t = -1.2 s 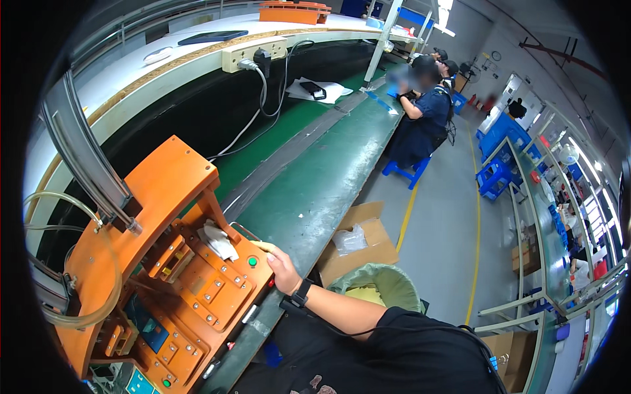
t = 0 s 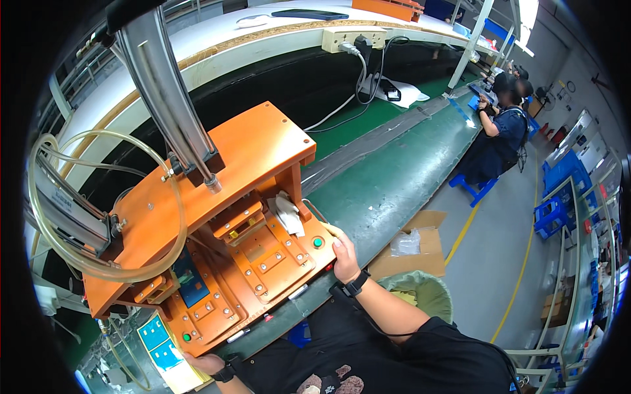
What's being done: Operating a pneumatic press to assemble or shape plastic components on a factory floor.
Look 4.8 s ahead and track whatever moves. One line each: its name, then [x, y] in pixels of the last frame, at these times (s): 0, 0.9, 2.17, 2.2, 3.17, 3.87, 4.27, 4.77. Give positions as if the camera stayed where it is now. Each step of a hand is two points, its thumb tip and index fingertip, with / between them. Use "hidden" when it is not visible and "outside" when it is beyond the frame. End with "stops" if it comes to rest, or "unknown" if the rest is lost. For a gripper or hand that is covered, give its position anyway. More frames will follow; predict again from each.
black plastic phone frame: [388, 90] [388, 90] [388, 90] [388, 90] [352, 99] [358, 108] [396, 206] [236, 322]
right hand: [334, 240]/[323, 225] [331, 242]/[321, 226] [334, 210]/[332, 210] [337, 198]/[335, 199] [354, 127]/[362, 114] [363, 126]/[367, 126] [414, 250]/[391, 236] [307, 355]/[263, 346]

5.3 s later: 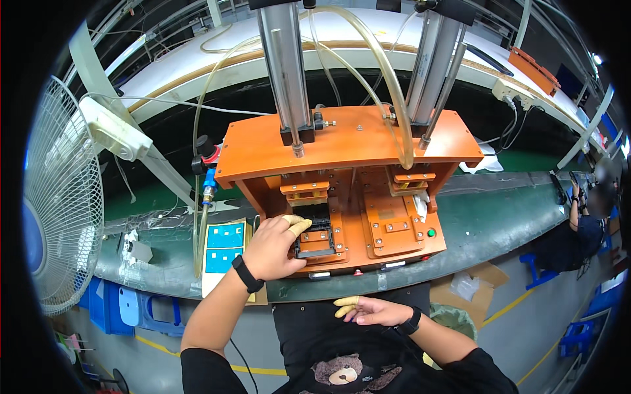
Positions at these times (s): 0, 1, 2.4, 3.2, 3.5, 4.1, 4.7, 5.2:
black plastic phone frame: [314, 231] [304, 238] [303, 227] [455, 175] [418, 142] [404, 142] [387, 143] [420, 144]
stack of white paper sheets: [486, 160] [486, 160] [486, 160] [486, 160] [486, 160] [486, 160] [412, 143] [412, 147]
left hand: [300, 257]/[308, 221] [277, 282]/[264, 256] [257, 256]/[251, 240] [238, 259]/[233, 245] [236, 262]/[230, 248] [236, 263]/[231, 249] [236, 264]/[230, 253] [226, 271]/[226, 257]
right hand: [356, 321]/[338, 303] [344, 315]/[335, 302] [332, 260]/[332, 250] [482, 196]/[474, 194] [450, 160]/[443, 160] [419, 151]/[425, 152] [372, 160]/[371, 148] [403, 154]/[404, 146]

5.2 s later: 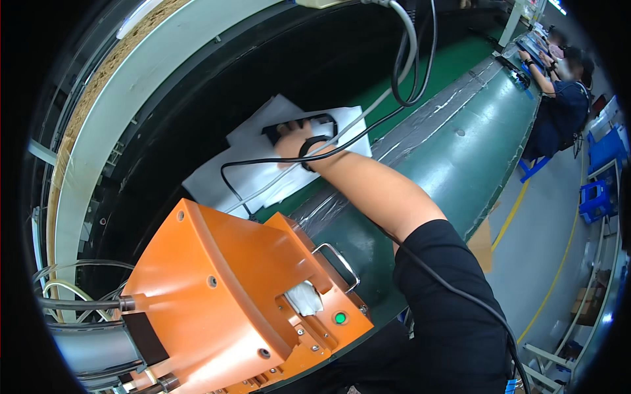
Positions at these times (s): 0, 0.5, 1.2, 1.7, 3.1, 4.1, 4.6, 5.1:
black plastic phone frame: [301, 128] [355, 99] [348, 86] [404, 88] [444, 129] stops
stack of white paper sheets: [279, 160] [318, 122] [303, 140] [303, 140] [306, 146] [254, 160] [232, 185] [286, 137]
right hand: [282, 164]/[280, 149] [342, 125]/[347, 114] [361, 107]/[370, 77] [408, 114]/[417, 95] [376, 123]/[377, 115] [277, 138]/[282, 129] [254, 224]/[238, 202] [293, 166]/[283, 138]

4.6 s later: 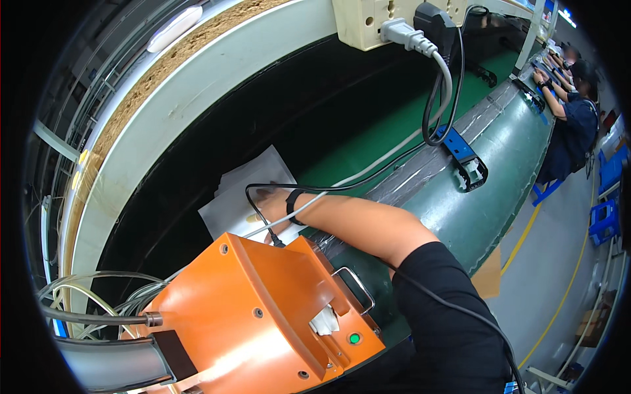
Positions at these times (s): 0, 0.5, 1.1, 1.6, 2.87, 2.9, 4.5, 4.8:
stack of white paper sheets: [251, 199] [307, 155] [354, 144] [341, 152] [347, 153] [337, 156] [343, 145] [366, 166]
left hand: outside/[212, 383] outside/[210, 382] [220, 392]/[212, 381] [234, 388]/[223, 377] [247, 352]/[225, 340] [244, 357]/[222, 347] [227, 389]/[212, 380] [228, 385]/[215, 374]
right hand: [271, 240]/[256, 217] [313, 185]/[305, 157] [342, 171]/[357, 142] [328, 192]/[333, 150] [322, 185]/[335, 151] [327, 190]/[338, 153] [346, 158]/[341, 152] [384, 182]/[375, 177]

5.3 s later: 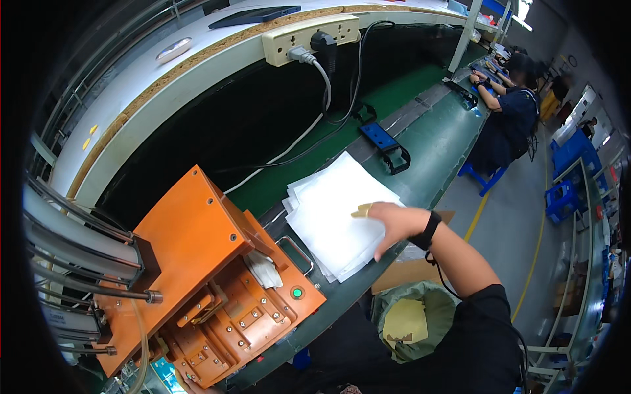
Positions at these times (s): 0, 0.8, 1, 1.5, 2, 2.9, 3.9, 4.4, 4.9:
black plastic phone frame: [385, 147] [352, 194] [351, 206] [350, 216] [350, 216] [350, 216] [350, 216] hidden hidden
stack of white paper sheets: [342, 215] [337, 237] stops
blue adhesive film piece: hidden hidden [179, 383] [179, 383] [179, 382] outside [189, 339] stops
left hand: [180, 373]/[180, 357] [188, 381]/[181, 371] [189, 375]/[181, 365] outside/[187, 389] [200, 383]/[191, 381] outside unknown
right hand: [376, 242]/[359, 209] [374, 220]/[376, 186] [372, 233]/[374, 195] [318, 357]/[309, 357] outside outside [333, 324]/[322, 320] [292, 170]/[293, 165] [261, 165]/[261, 167]

